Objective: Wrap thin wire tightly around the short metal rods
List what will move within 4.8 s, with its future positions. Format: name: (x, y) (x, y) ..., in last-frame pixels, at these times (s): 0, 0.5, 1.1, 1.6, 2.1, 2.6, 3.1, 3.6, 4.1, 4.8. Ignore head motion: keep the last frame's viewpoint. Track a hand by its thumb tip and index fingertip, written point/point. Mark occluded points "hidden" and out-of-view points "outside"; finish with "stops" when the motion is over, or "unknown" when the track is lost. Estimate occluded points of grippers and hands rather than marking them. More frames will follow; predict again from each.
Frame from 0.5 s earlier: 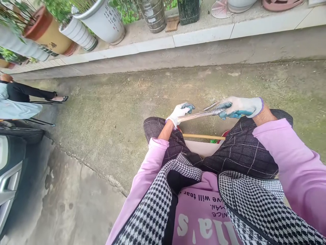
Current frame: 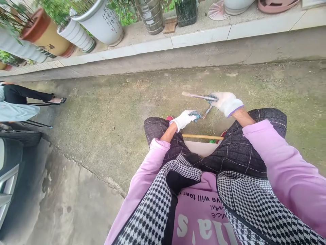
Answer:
wire-wrapped rod with pale tip: (202, 97) (197, 119) (206, 98) (200, 115) (206, 98) (205, 115) (197, 111) (211, 97) (199, 104) (208, 122)
thin grey wire-wrapped rod: (207, 112) (207, 109) (217, 121) (215, 121) (215, 121) (215, 121) (215, 121) (215, 121) (215, 121) (216, 127)
left hand: (199, 117)/(200, 118) (193, 111)/(193, 111) (195, 117)/(197, 117) (193, 111)/(193, 111) (195, 115)/(196, 115) (189, 108)/(189, 108) (195, 104)/(197, 105) (197, 111)/(197, 112) (197, 111)/(199, 111) (193, 112)/(194, 112)
right hand: (210, 103)/(211, 102) (210, 122)/(208, 120) (216, 104)/(215, 103) (214, 119)/(212, 116) (215, 104)/(215, 102) (218, 119)/(220, 117) (212, 114)/(210, 111) (221, 104)/(221, 103) (213, 110)/(209, 107) (221, 122)/(223, 120)

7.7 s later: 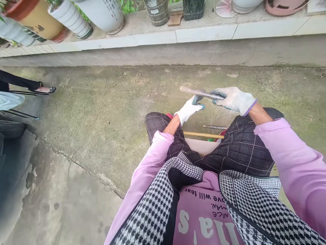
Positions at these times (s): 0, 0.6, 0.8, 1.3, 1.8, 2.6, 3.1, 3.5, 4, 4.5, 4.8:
wire-wrapped rod with pale tip: (202, 93) (212, 120) (207, 110) (206, 105) (202, 112) (208, 114) (201, 116) (199, 116) (204, 95) (201, 94) (199, 94)
left hand: (204, 107)/(206, 95) (196, 111)/(198, 111) (199, 111)/(199, 111) (200, 115)/(201, 115) (197, 107)/(198, 107) (195, 107)/(195, 107) (200, 103)/(195, 105) (201, 105)/(196, 106) (203, 118)/(204, 117) (197, 111)/(196, 109) (205, 115)/(205, 114)
right hand: (214, 103)/(208, 98) (226, 122)/(221, 121) (220, 117)/(212, 113) (218, 110)/(214, 107) (216, 119)/(207, 113) (220, 119)/(215, 117) (212, 121)/(209, 120) (210, 123)/(211, 121) (209, 104)/(210, 103) unknown

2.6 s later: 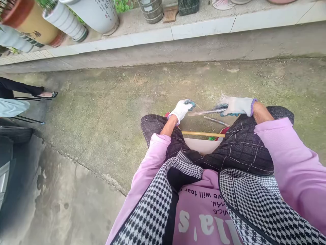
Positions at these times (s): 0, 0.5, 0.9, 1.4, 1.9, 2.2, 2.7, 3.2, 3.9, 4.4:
wire-wrapped rod with pale tip: (208, 112) (200, 114) (198, 115) (203, 93) (200, 93) (198, 92) (208, 112) (200, 114) (202, 91) hidden
thin grey wire-wrapped rod: (216, 121) (215, 125) (216, 123) (215, 128) (215, 123) (213, 125) (213, 124) (212, 127) (213, 126) (209, 126)
left hand: (194, 105)/(194, 105) (199, 102)/(194, 103) (199, 104)/(195, 105) (203, 117)/(204, 116) (197, 109)/(195, 108) (204, 114)/(204, 112) (194, 110)/(195, 110) (198, 106)/(197, 106) (204, 113)/(202, 112) (195, 110)/(196, 109)
right hand: (220, 116)/(215, 115) (211, 120)/(209, 118) (209, 122)/(210, 119) (208, 102)/(209, 101) unknown

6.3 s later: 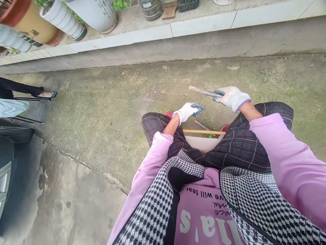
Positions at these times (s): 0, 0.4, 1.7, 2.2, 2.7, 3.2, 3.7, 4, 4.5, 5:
wire-wrapped rod with pale tip: (206, 93) (207, 82) (207, 83) (206, 98) (203, 112) (207, 95) (205, 112) (200, 91) (207, 103) (198, 99)
left hand: (202, 111)/(203, 109) (200, 102)/(200, 103) (201, 107)/(201, 110) (199, 110)/(199, 112) (202, 112)/(203, 112) (201, 110)/(201, 109) (199, 109)/(199, 108) (205, 112)/(205, 110) (198, 109)/(199, 109) (202, 109)/(201, 109)
right hand: (213, 99)/(213, 99) (211, 95)/(215, 94) (214, 96)/(216, 95) (216, 105)/(217, 103) (211, 118)/(215, 115) (217, 103)/(217, 101) (210, 111)/(214, 111) (207, 104)/(208, 100) (219, 108)/(218, 107) (208, 109)/(208, 107)

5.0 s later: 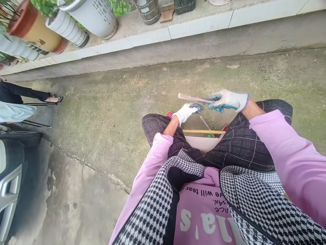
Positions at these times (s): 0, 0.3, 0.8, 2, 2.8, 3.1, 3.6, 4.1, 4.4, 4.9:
wire-wrapped rod with pale tip: (197, 99) (203, 97) (210, 109) (201, 87) (201, 108) (202, 83) (212, 111) (199, 98) (206, 94) (203, 114)
thin grey wire-wrapped rod: (206, 124) (206, 124) (201, 128) (201, 128) (201, 128) (199, 128) (199, 128) (198, 129) (197, 130) (196, 131)
left hand: (202, 109)/(201, 109) (203, 115)/(204, 114) (196, 109)/(197, 108) (196, 110)/(202, 109) (198, 108)/(199, 108) (203, 117)/(208, 116) (196, 108)/(197, 108) (202, 111)/(202, 111) (204, 116)/(207, 117) (196, 107)/(198, 106)
right hand: (207, 109)/(207, 106) (213, 103)/(212, 101) (221, 111)/(223, 112) (206, 98)/(206, 99) (212, 118)/(213, 115) (203, 95)/(208, 95) (217, 116)/(220, 114) (208, 109)/(208, 106) (214, 101)/(214, 99) (214, 118)/(217, 116)

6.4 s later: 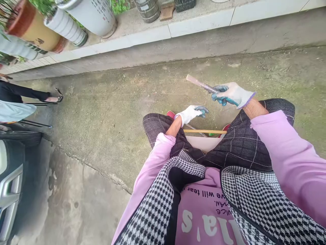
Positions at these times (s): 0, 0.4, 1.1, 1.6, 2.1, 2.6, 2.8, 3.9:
wire-wrapped rod with pale tip: (203, 85) (208, 103) (202, 111) (207, 100) (204, 114) (201, 94) (207, 104) (200, 80)
left hand: (204, 114)/(207, 113) (200, 110)/(201, 109) (201, 108)/(201, 108) (202, 115)/(206, 115) (199, 108)/(199, 107) (203, 116)/(208, 115) (200, 114)/(205, 115) (195, 99)/(201, 99)
right hand: (206, 98)/(208, 96) (218, 109)/(219, 105) (213, 118)/(214, 115) (218, 104)/(218, 104) (216, 118)/(218, 116) (209, 104)/(209, 101) (217, 108)/(218, 107) (204, 89)/(207, 90)

